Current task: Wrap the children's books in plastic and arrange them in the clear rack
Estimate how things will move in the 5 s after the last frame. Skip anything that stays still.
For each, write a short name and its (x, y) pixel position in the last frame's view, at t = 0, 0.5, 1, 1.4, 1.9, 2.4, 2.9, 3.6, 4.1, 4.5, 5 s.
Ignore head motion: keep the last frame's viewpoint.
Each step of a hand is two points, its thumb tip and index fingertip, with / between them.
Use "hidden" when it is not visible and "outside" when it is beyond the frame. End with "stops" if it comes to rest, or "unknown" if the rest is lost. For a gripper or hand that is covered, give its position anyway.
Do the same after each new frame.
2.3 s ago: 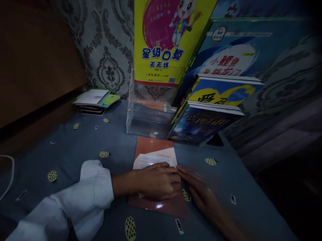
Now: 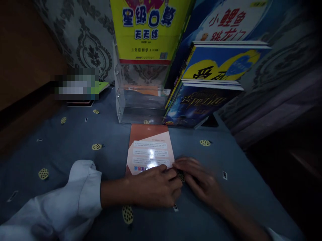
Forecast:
left hand: (176, 193)/(172, 187) (169, 198)/(175, 189) (155, 205)/(162, 193) (130, 207)/(136, 194) (125, 207)/(132, 198) (126, 204)/(133, 194) (126, 193)/(134, 183) (133, 134)/(136, 130) (133, 132)/(136, 127) stops
right hand: (184, 171)/(172, 166) (188, 194)/(176, 179) (183, 199)/(170, 186) (180, 206)/(170, 195) (129, 222)/(119, 188) (129, 194)/(118, 177) (135, 184)/(123, 167) (134, 185)/(126, 175) (145, 158)/(141, 145) (159, 139)/(157, 128) (162, 158)/(159, 143)

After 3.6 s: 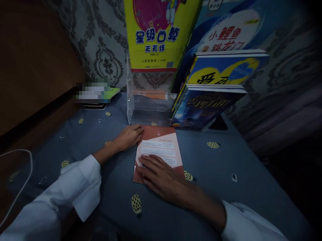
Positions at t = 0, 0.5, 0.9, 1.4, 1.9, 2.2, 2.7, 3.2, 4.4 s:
reddish-brown children's picture book: (159, 153) (159, 153) (159, 153) (159, 153) (159, 153) (158, 175) (158, 193) (179, 152) (158, 32)
left hand: (141, 134)/(144, 131) (141, 132)/(145, 128) (141, 133)/(145, 128) (141, 133)/(144, 128) (141, 136)/(145, 130) (139, 146)/(144, 138) (138, 160)/(146, 152) (142, 151)/(150, 139) (124, 41)/(128, 21)
right hand: (143, 179)/(135, 170) (153, 156)/(149, 144) (167, 140)/(164, 129) (169, 157)/(167, 144) (169, 197)/(167, 169) (170, 236)/(167, 193) outside/(177, 228) (190, 161)/(184, 156) (168, 25)/(173, 24)

